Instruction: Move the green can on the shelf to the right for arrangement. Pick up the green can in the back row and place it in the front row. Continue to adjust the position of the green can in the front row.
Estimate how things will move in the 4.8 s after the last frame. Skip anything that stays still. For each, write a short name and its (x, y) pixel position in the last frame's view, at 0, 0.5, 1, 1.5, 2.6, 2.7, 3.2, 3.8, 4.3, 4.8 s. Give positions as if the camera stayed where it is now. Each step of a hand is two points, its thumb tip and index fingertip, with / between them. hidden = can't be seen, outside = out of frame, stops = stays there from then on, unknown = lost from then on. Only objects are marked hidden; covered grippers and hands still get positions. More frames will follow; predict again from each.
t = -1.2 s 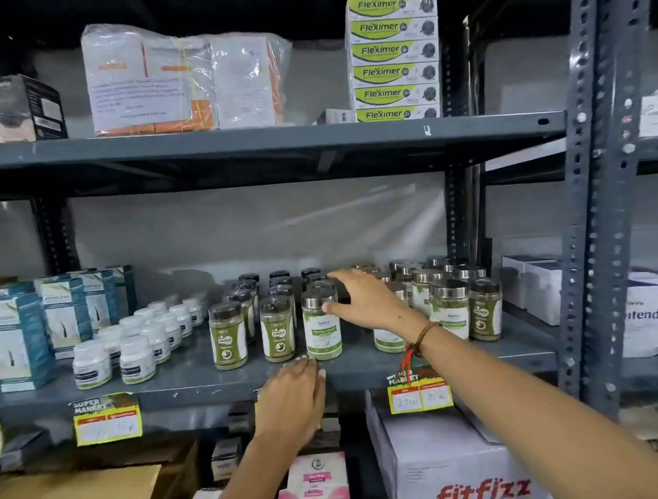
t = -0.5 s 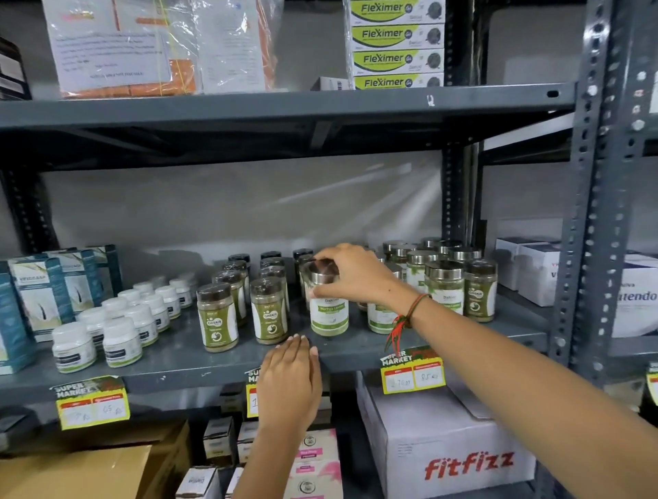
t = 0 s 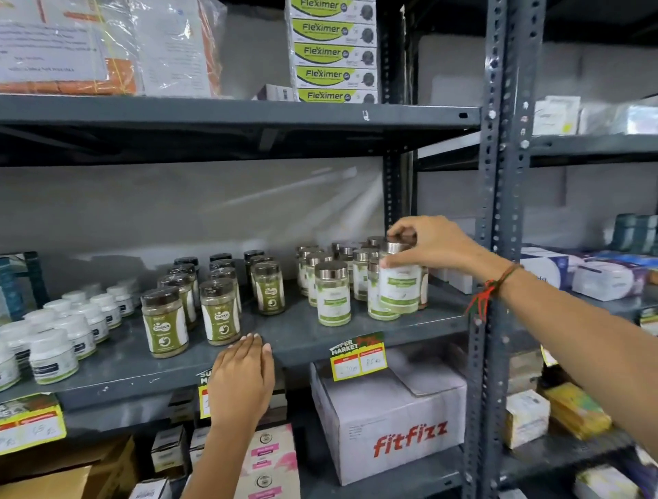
green jar with silver lid and white label: (400, 276) (451, 289) (449, 288) (446, 284) (446, 284) (446, 284) (446, 284) (446, 284) (446, 284) (449, 288)
olive green jar with dark lid: (423, 285) (423, 285) (423, 285) (416, 282) (298, 248) (287, 265) (274, 304) stops
right hand: (377, 261)/(386, 236) (424, 277)/(439, 254) (424, 274)/(444, 253) (406, 280)/(402, 260) (291, 245)/(287, 216) (278, 262)/(273, 233) (266, 298)/(255, 273) (279, 281)/(276, 249) (411, 256)/(420, 240) (426, 264)/(444, 257)

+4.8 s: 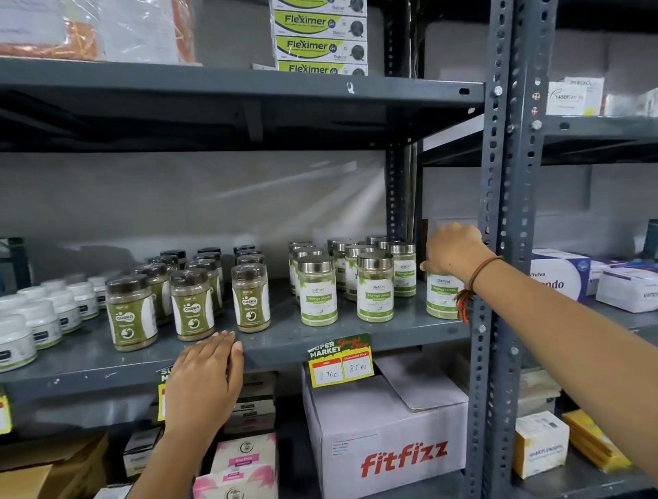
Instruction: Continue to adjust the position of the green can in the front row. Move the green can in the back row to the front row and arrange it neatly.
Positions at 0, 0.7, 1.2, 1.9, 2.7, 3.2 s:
green jar with silver lid and white label: (445, 286) (425, 282) stops
right hand: (423, 261)/(444, 254) (406, 270)/(409, 248) (364, 250)/(375, 242) (360, 276)/(361, 247) (231, 285)/(233, 257) (232, 287)/(237, 261)

